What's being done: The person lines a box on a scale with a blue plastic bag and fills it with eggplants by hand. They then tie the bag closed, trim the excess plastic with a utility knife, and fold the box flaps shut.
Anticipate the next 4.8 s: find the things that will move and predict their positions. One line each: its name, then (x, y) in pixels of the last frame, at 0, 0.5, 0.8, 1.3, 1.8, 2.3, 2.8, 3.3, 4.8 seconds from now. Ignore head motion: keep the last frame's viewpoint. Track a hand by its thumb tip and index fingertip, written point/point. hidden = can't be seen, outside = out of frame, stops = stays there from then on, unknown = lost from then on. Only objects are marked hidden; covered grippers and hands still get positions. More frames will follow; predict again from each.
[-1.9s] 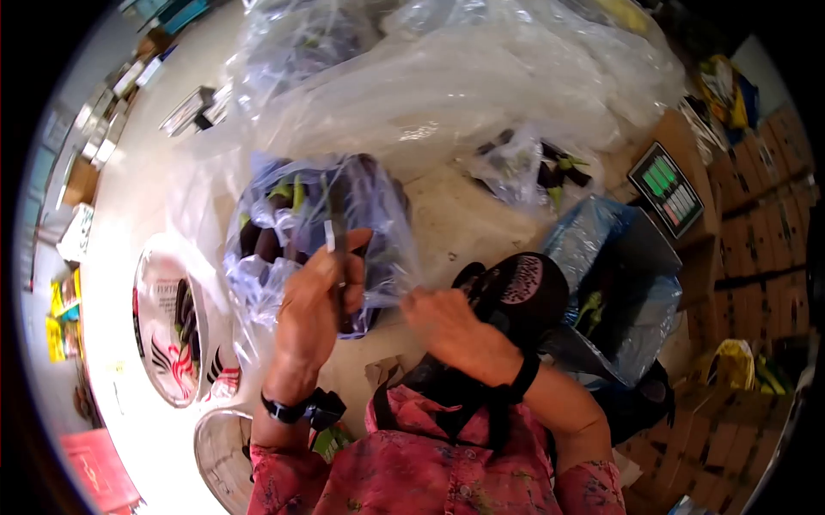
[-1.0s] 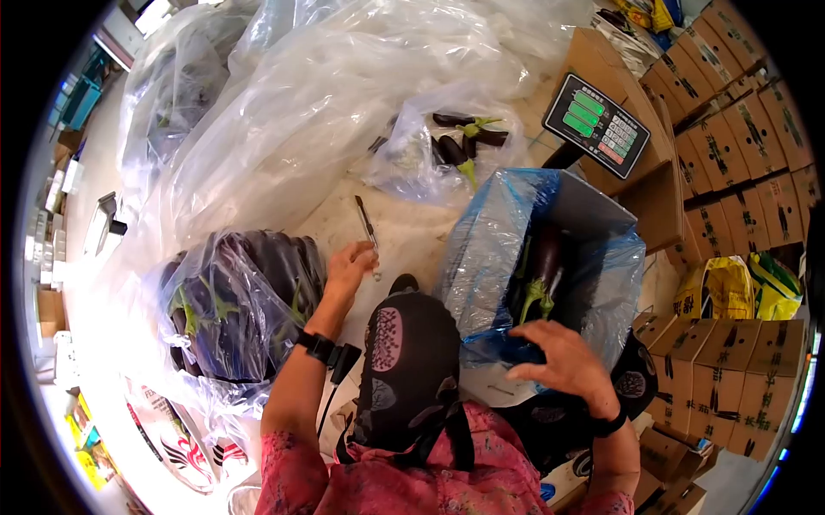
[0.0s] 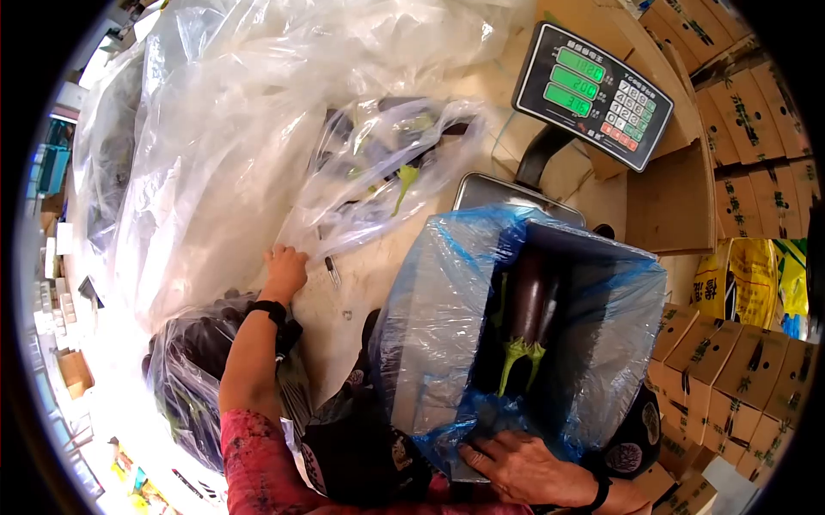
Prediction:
large plastic bag of eggplants: (200, 373) (200, 373) (200, 373) (200, 373) (206, 414) (187, 436) (201, 418) stops
purple eggplant: hidden hidden hidden hidden hidden (171, 483) (186, 445) (131, 456) (314, 297)
left hand: (301, 266)/(306, 257) (363, 276)/(364, 256) (343, 319)/(348, 291) (215, 469)/(188, 455) (188, 438)/(181, 432) (183, 457)/(157, 447) (204, 448)/(171, 429) (114, 471)/(97, 406) (331, 277)/(306, 232)
right hand: (490, 476)/(463, 449) (486, 477)/(460, 448) (475, 485)/(463, 448) (509, 431)/(501, 406) (266, 506)/(246, 494) (218, 417)/(187, 387) (220, 369)/(223, 360) (138, 427)/(157, 406) (528, 376)/(527, 346)

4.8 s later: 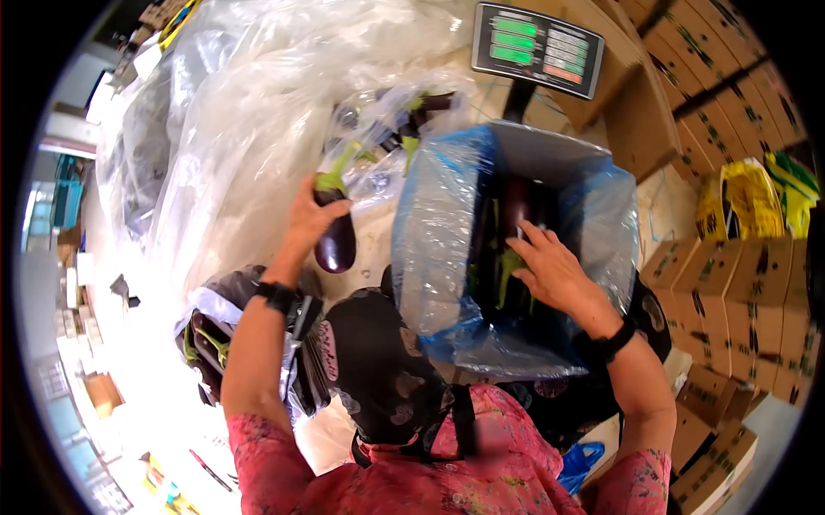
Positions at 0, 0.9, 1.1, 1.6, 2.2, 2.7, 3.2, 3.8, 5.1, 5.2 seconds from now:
purple eggplant: (334, 229) (362, 236) stops
purple eggplant: (229, 376) (229, 376) (234, 370) (173, 360) (562, 272) (545, 255) (503, 268) (495, 274) (482, 272) (482, 272)
left hand: (347, 204)/(326, 178) (233, 345)/(216, 325) (239, 367)/(211, 362) (152, 382)/(144, 357) (521, 359)/(573, 325) (554, 281)/(564, 221) (527, 230)/(505, 221) (491, 245)/(510, 222) (198, 369)/(201, 356) (190, 394)/(192, 382)
right hand: (523, 273)/(514, 242) (523, 268)/(509, 241) (521, 269)/(507, 242) (522, 269)/(518, 243) (582, 259)/(558, 234) (557, 232)/(528, 251) (502, 284)/(511, 259) (497, 285)/(509, 268) (566, 270)/(563, 248) (559, 274)/(556, 252)

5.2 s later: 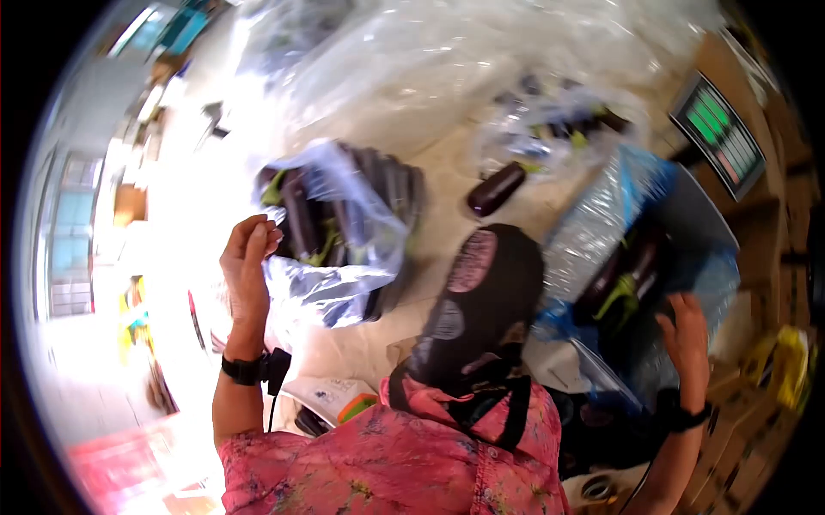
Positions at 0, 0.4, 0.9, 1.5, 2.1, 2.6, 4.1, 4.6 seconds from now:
large plastic bag of eggplants: (335, 232) (318, 234) (296, 239) (329, 217) (329, 217) (329, 217) (306, 226) (322, 228)
purple eggplant: hidden (332, 196) (332, 196) (337, 185) (211, 217) (488, 143) (484, 163) (484, 163)
left hand: (263, 229)/(271, 219) (327, 318)/(324, 299) (350, 275)/(336, 245) (357, 186)/(318, 171) (219, 255)/(202, 196) (505, 144)/(482, 111) (326, 258)/(307, 231) (443, 183)/(421, 155)
right hand: (665, 318)/(672, 299) (637, 317)/(640, 294) (618, 312)/(621, 286) (626, 324)/(632, 301) (621, 314)/(625, 292) (640, 322)/(646, 301) (635, 298)/(637, 285) (623, 300)/(625, 286)

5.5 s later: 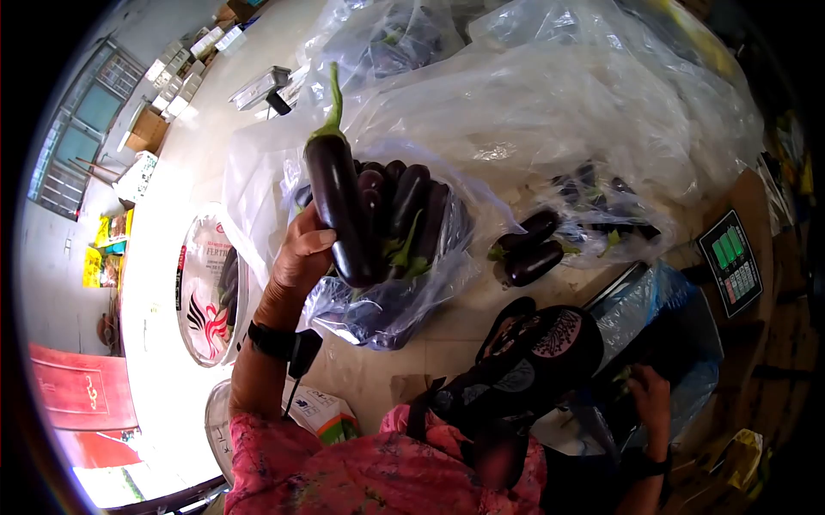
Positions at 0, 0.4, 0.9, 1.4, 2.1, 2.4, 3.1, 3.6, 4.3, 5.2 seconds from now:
large plastic bag of eggplants: (391, 245) (391, 245) (391, 245) (391, 245) (391, 245) (391, 245) (372, 244) (377, 246) (408, 244) (408, 244)
purple eggplant: (340, 206) (488, 224) (653, 392) (632, 405) (636, 403) (630, 410) stops
slender purple eggplant: hidden hidden hidden hidden hidden hidden (388, 293) (388, 293) (391, 284) (510, 261)
left hand: (334, 235)/(353, 193) (457, 177)/(506, 189) (679, 385)/(664, 364) (642, 407)/(645, 367) (638, 405)/(650, 368) (689, 291)/(676, 279) (398, 381)/(402, 367) (407, 345)/(419, 329) (385, 304)/(399, 288) (540, 258)/(537, 249)
right hand: (630, 383)/(635, 368) (647, 395)/(655, 383) (659, 426)/(670, 415) (662, 421)/(669, 414) (655, 414)/(664, 406) (657, 410)/(665, 396) (642, 401)/(649, 389) (638, 407)/(645, 393) stops

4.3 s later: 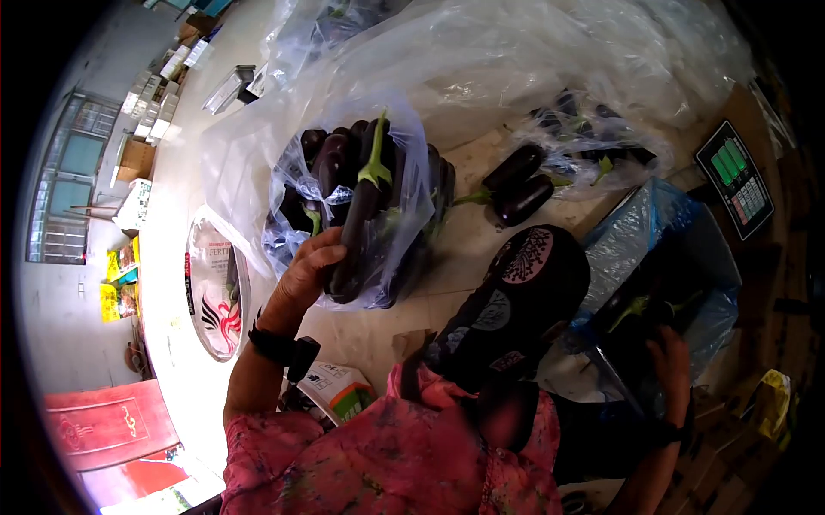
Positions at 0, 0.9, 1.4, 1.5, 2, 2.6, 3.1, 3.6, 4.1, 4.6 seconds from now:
slender purple eggplant: (357, 234) (496, 202) (574, 116) stops
purple eggplant: hidden hidden hidden hidden (371, 154) (353, 92) (709, 352) (648, 325) (688, 314) (727, 269)
left hand: (342, 252)/(361, 236) (514, 186)/(513, 180) (458, 161)/(465, 152) (364, 168)/(368, 156) (380, 162)/(371, 129) (344, 123)/(324, 61) (693, 335)/(734, 318) (668, 295)/(678, 273) (670, 283)/(686, 251) (740, 284)/(731, 244)
right hand: (651, 344)/(656, 329) (647, 338)/(654, 324) (647, 333)/(653, 318) (646, 332)/(652, 318) (646, 333)/(650, 320) (670, 324)/(666, 307) (744, 314)/(732, 284) (654, 298)/(682, 265) (718, 299)/(730, 273) (692, 316)/(678, 304)

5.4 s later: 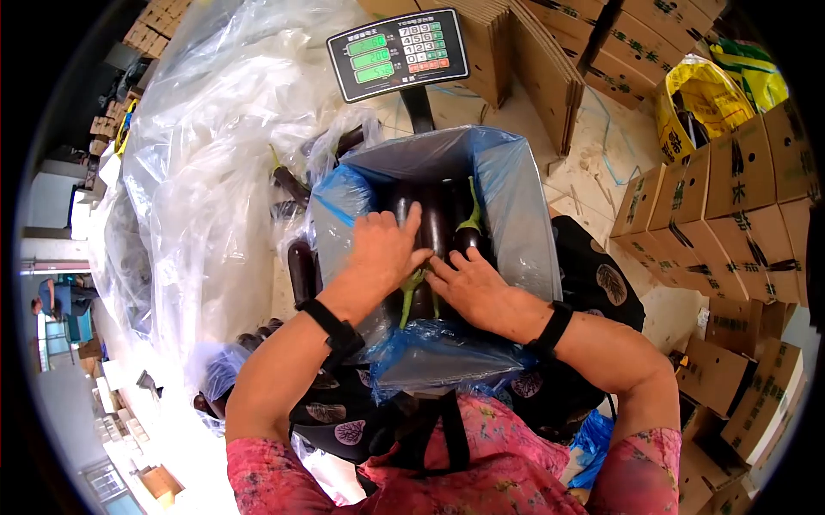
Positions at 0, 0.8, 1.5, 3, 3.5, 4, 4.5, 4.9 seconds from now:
large plastic bag of eggplants: (226, 371) (226, 371) (226, 371) (234, 421) (252, 412) (237, 414) stops
purple eggplant: (226, 401) (226, 401) (226, 401) (226, 401) (226, 401) (228, 409) (164, 414) (258, 277)
left hand: (422, 241)/(414, 201) (439, 290)/(435, 241) (435, 344)/(451, 291) (285, 437)/(270, 423) (233, 445)/(211, 445) (233, 414)/(209, 412) (164, 437)/(155, 413) (255, 294)/(235, 282)
right hand: (453, 290)/(436, 274) (507, 195)/(504, 170) (537, 171)/(534, 152) (473, 196)/(478, 187) (458, 215)/(462, 206) (423, 230)/(428, 216) (411, 239)/(416, 230) (421, 240)/(427, 229)

